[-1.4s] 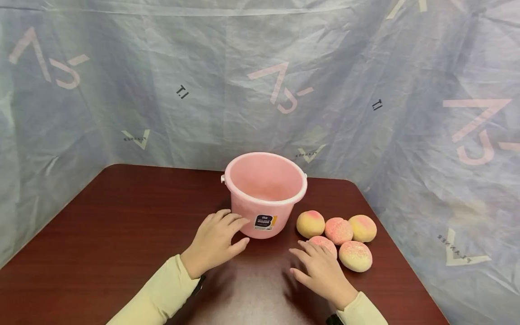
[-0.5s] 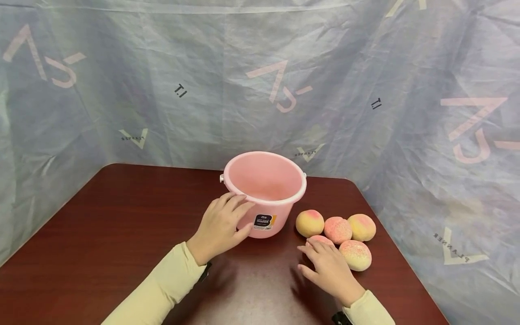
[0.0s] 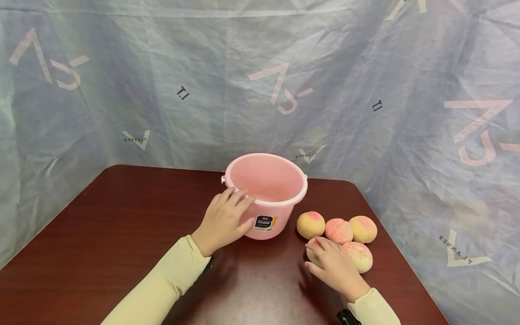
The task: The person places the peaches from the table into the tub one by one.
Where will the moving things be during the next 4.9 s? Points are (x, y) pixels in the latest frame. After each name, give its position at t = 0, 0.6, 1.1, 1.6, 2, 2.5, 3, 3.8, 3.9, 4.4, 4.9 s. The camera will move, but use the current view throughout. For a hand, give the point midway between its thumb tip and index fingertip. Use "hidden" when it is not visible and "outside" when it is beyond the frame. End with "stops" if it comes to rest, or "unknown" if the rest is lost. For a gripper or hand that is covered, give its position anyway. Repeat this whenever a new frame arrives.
pink plastic bucket: (266, 197) (266, 197) (265, 197) (265, 204) (265, 207) stops
left hand: (253, 209) (261, 207) (263, 206) (258, 215) (260, 220) (255, 223) stops

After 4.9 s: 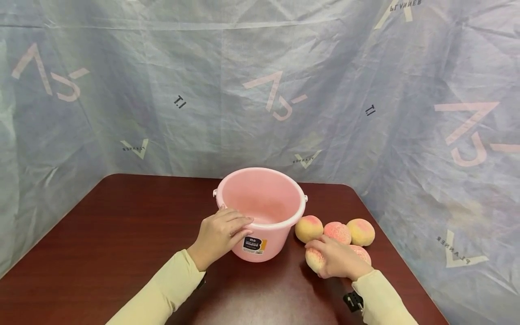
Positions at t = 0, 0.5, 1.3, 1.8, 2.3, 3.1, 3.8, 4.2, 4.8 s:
pink and yellow peach: (318, 258) (317, 258) (318, 255) (318, 252) (319, 246) (321, 238) (324, 228) (325, 226) (326, 221)
right hand: (314, 261) (314, 259) (315, 258) (315, 254) (316, 248) (319, 240) (320, 230) (322, 229) (323, 223)

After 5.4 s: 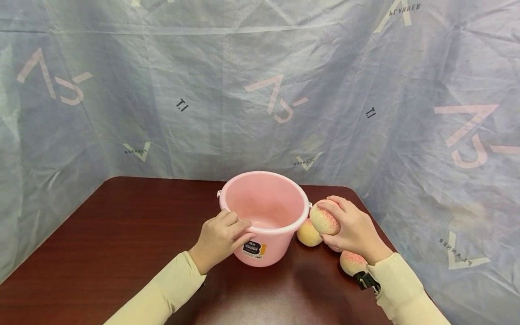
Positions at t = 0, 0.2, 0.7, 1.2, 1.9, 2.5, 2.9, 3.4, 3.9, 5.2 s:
pink and yellow peach: (326, 218) (325, 216) (321, 213) (315, 210) (307, 204) (300, 203) (295, 200) (291, 199) (284, 200) (273, 203)
right hand: (324, 219) (323, 216) (319, 214) (312, 212) (303, 207) (295, 206) (292, 204) (287, 202) (281, 202) (270, 206)

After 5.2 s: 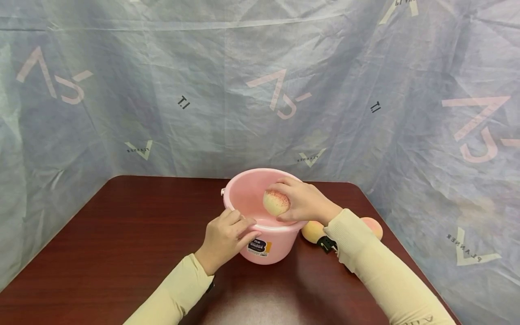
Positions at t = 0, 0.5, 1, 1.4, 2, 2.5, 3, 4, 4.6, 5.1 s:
pink and yellow peach: (277, 201) (275, 199) (272, 199) (268, 197) (269, 194) (269, 195) (271, 198) (274, 219) stops
right hand: (274, 204) (272, 199) (269, 201) (266, 201) (267, 197) (268, 198) (269, 201) (278, 195) (289, 201) (300, 198)

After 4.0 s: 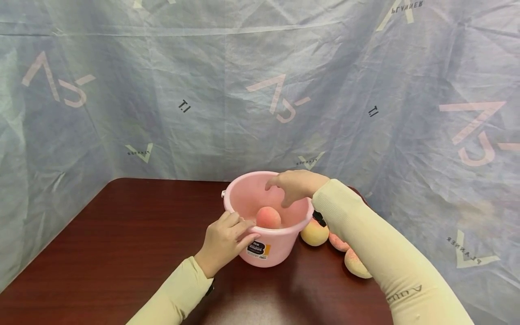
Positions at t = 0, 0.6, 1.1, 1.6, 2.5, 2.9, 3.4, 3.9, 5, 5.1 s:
right hand: (277, 198) (288, 203) (299, 201) (317, 205) (342, 236) (352, 245) (354, 257) (354, 261) stops

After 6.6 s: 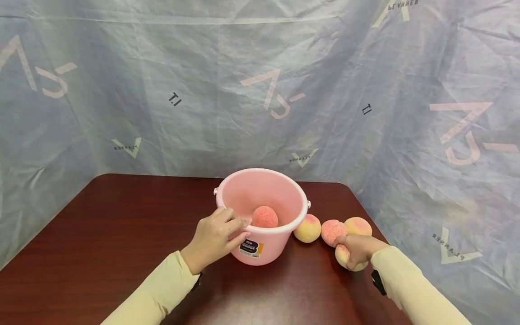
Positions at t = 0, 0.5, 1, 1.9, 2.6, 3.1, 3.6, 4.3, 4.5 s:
pink and yellow peach: (351, 255) (348, 249) (347, 244) (342, 233) (342, 227) (343, 222) (338, 213) (330, 208) (328, 208)
right hand: (346, 257) (343, 251) (342, 246) (338, 235) (339, 229) (341, 224) (336, 215) (329, 210) (326, 210)

